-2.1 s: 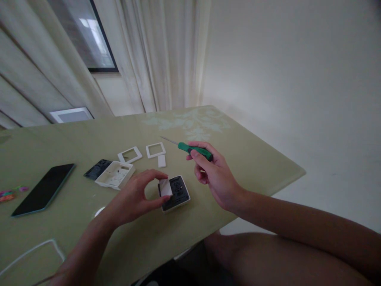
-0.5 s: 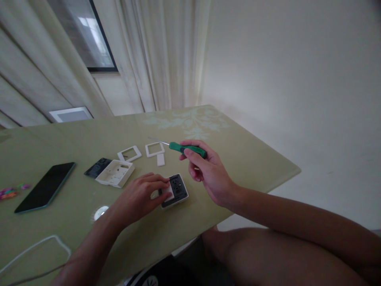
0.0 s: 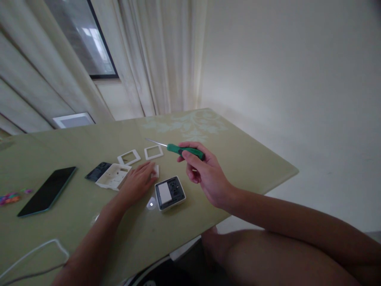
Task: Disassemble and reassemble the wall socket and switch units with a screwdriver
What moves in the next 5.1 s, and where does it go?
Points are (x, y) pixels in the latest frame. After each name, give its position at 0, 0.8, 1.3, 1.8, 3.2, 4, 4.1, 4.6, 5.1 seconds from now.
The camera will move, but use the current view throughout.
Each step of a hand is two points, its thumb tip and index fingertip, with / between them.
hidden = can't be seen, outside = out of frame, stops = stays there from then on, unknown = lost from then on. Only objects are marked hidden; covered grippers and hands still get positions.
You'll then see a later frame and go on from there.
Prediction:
green-handled screwdriver: (178, 149) (183, 151) (184, 151) (183, 151) (180, 150) (181, 149) (181, 147) (194, 137) (202, 136)
wall switch unit in white box: (170, 193) (170, 193) (170, 193) (170, 193) (170, 193) (170, 193) (172, 193) (185, 180) hidden
white switch rocker: (165, 192) (165, 192) (165, 192) (165, 192) (165, 192) (165, 192) (165, 191) (182, 180) hidden
white switch rocker: (156, 171) (175, 187) (175, 186) (174, 187) (173, 188) (174, 187) (174, 188) (188, 176) hidden
left hand: (156, 175)/(157, 172) (178, 195)/(174, 185) (177, 194)/(175, 185) (177, 190)/(177, 187) (178, 192)/(178, 180) (177, 191)/(176, 179) (176, 191)/(176, 178) (182, 190)/(184, 178) unknown
right hand: (181, 151)/(180, 147) (187, 153)/(185, 149) (187, 153)/(186, 148) (186, 153)/(184, 149) (184, 153)/(183, 148) (185, 151)/(183, 146) (185, 150)/(184, 145) (198, 143)/(196, 137) (209, 141)/(205, 135)

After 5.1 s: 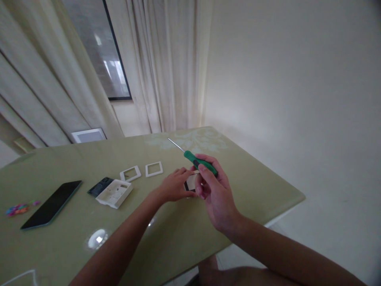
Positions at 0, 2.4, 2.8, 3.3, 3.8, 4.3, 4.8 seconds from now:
green-handled screwdriver: (193, 159) (180, 169) (173, 173) (166, 183) (166, 183) (169, 182) (172, 182)
white socket mounting box: (115, 193) hidden (136, 217) (136, 228) stops
black and white socket module: (101, 187) (101, 187) (101, 187) (104, 186) (116, 182) (132, 193) (150, 217)
right hand: (199, 164)/(197, 157) (187, 171)/(184, 166) (177, 176)/(177, 171) (168, 187)/(169, 182) (168, 188)/(170, 182) (168, 189)/(171, 182) (171, 187)/(174, 181)

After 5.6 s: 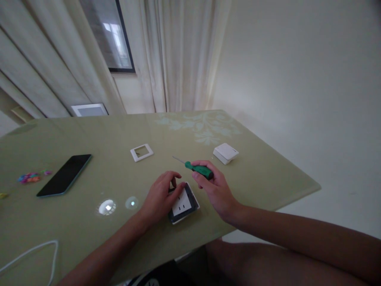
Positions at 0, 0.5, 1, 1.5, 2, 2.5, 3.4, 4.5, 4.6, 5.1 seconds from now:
green-handled screwdriver: (194, 168) (195, 169) (196, 171) (198, 171) (197, 171) (198, 171) (196, 171) (194, 160) stops
white socket mounting box: (185, 206) (189, 201) (187, 201) (188, 198) (187, 198) stops
black and white socket module: (182, 203) (181, 201) (181, 198) (185, 195) stops
white square socket frame: (142, 153) (142, 153) (142, 153) (142, 153) (142, 153) (142, 153) (142, 153) (144, 152) (145, 151) (152, 153)
left hand: (184, 182)/(182, 183) (181, 216)/(185, 189) (184, 210)/(186, 187) (184, 207)/(188, 186) (179, 210)/(183, 184) (184, 204)/(184, 184) (188, 204)/(186, 182) (146, 157)/(145, 155) (145, 156)/(145, 156) (153, 162)/(152, 162)

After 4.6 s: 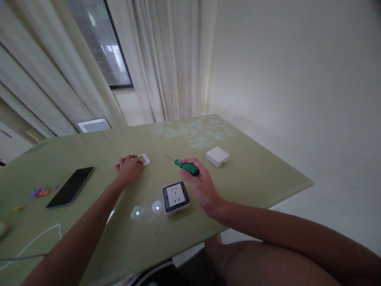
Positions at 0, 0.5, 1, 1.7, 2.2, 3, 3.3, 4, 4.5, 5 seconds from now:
green-handled screwdriver: (183, 165) (185, 166) (188, 166) (189, 160) (182, 179) (182, 179) (186, 170) (181, 166) stops
white square socket frame: (142, 160) (148, 161) (157, 179) stops
small metal screw: hidden hidden hidden hidden (166, 188) (164, 196) (165, 192) (169, 205) (171, 209) (167, 208)
left hand: (143, 165)/(143, 165) (149, 169)/(149, 170) (140, 170)/(143, 167) (161, 183)/(164, 187) (162, 192)/(168, 190) (162, 197)/(165, 196) (162, 188)/(165, 190) (163, 202)/(170, 203) (168, 206)/(170, 209) (177, 221)/(171, 190)
right hand: (180, 170)/(180, 165) (182, 170)/(183, 166) (186, 170)/(186, 166) (189, 166)/(189, 159) (182, 211)/(180, 186) (182, 212)/(179, 189) (185, 182)/(181, 175) (178, 172)/(173, 162) (178, 174)/(176, 164) (177, 169)/(175, 160)

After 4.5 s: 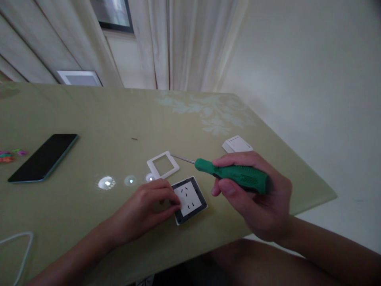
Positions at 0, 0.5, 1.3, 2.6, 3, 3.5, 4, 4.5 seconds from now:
green-handled screwdriver: (220, 171) (224, 169) (223, 185) (210, 194) (208, 197) (208, 198) (209, 198) (201, 198)
small metal screw: (180, 207) (175, 203) (175, 203) (174, 197) (176, 200) stops
left hand: (178, 204)/(180, 209) (187, 222)/(181, 183) (179, 218)/(180, 185) (181, 217)/(183, 183) (185, 221)/(184, 185) (184, 221)/(186, 186) (183, 221)/(188, 185) (184, 220)/(189, 186)
right hand: (216, 182)/(217, 166) (220, 176)/(220, 160) (210, 185)/(213, 181) (200, 201)/(202, 194) (198, 204)/(198, 195) (198, 203)/(197, 197) (199, 204)/(197, 197) (183, 202)/(194, 193)

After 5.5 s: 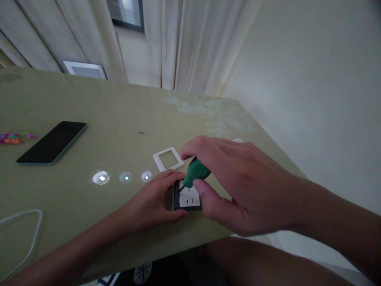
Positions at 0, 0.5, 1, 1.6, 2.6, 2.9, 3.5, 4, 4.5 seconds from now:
green-handled screwdriver: (193, 173) (203, 175) (193, 176) (193, 168) (196, 180) (197, 179) (197, 182) (193, 177) (199, 183)
right hand: (188, 182)/(184, 165) (189, 180)/(184, 163) (186, 186)/(176, 167) (181, 181)/(175, 168) (175, 189)/(184, 168) (171, 185)/(177, 162) (177, 186)/(188, 168) (182, 188)/(182, 178) (182, 158)/(189, 153)

